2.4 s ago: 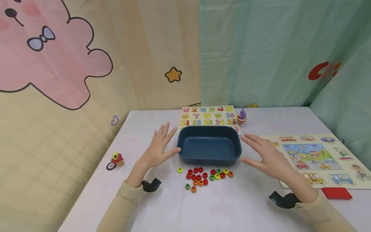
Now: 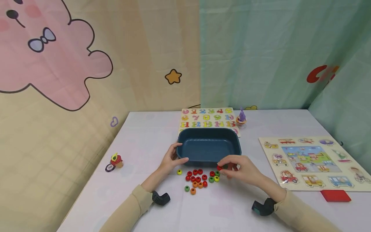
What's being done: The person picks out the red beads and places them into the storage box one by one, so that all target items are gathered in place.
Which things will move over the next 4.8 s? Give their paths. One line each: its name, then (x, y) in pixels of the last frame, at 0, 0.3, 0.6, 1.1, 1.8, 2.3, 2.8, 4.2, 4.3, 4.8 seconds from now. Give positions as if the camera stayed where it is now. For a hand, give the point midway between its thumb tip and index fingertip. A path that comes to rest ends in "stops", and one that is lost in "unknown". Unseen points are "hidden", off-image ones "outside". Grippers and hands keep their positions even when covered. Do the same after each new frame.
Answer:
red bead: (219, 168) (206, 142) (193, 131) (190, 141) stops
right hand: (219, 170) (205, 143) (191, 131) (188, 141) (186, 142) (193, 134) (211, 165) (210, 175) stops

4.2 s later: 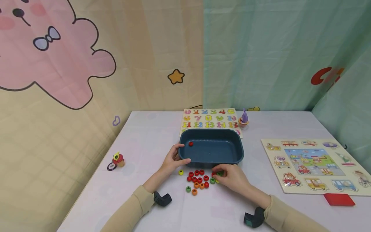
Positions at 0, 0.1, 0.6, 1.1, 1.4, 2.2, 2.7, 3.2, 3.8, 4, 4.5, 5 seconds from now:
red bead: (214, 174) (214, 174) (214, 174) (214, 164) (209, 136) (195, 140) (195, 143) stops
right hand: (212, 175) (212, 175) (212, 175) (213, 165) (209, 137) (193, 139) (192, 143) (194, 136) (204, 167) (206, 176) (205, 180) (204, 180)

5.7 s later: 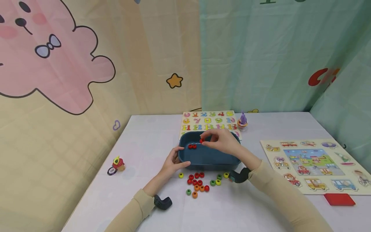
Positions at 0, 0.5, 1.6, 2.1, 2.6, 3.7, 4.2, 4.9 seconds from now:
red bead: (202, 141) (195, 137) (198, 146) stops
red bead: (206, 189) (206, 189) (206, 189) (206, 189) (206, 189) (206, 189) (207, 182) (205, 137)
right hand: (201, 142) (193, 136) (196, 146) (197, 136) (204, 164) (205, 191) (205, 185) (204, 138)

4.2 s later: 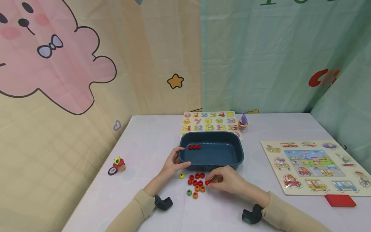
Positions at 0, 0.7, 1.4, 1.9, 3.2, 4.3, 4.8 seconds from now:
red bead: (208, 182) (206, 137) (201, 141) (202, 146) stops
right hand: (206, 185) (204, 138) (199, 141) (200, 145) (201, 159) (201, 178) (200, 180)

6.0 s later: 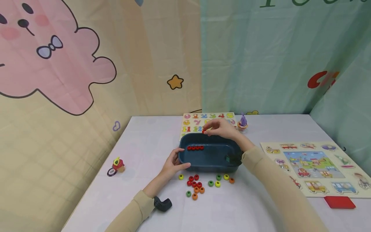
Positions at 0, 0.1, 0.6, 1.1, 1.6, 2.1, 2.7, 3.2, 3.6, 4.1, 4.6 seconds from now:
red bead: (205, 132) (204, 134) (205, 145) stops
red bead: (199, 185) (199, 185) (199, 185) (199, 185) (199, 185) (199, 185) (199, 185) (199, 184) (199, 185) (199, 184) (199, 153)
right hand: (203, 131) (203, 134) (203, 144) (204, 147) (201, 138) (198, 166) (196, 186) (196, 186) (197, 186) (197, 186) (197, 155)

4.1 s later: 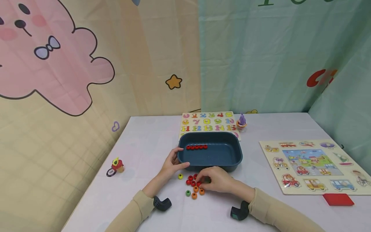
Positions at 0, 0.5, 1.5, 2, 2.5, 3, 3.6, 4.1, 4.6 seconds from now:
red bead: (198, 184) (198, 152) (187, 145) (188, 151) stops
right hand: (196, 186) (196, 154) (185, 147) (185, 151) (183, 146) (188, 153) (197, 178) (196, 178) (195, 180)

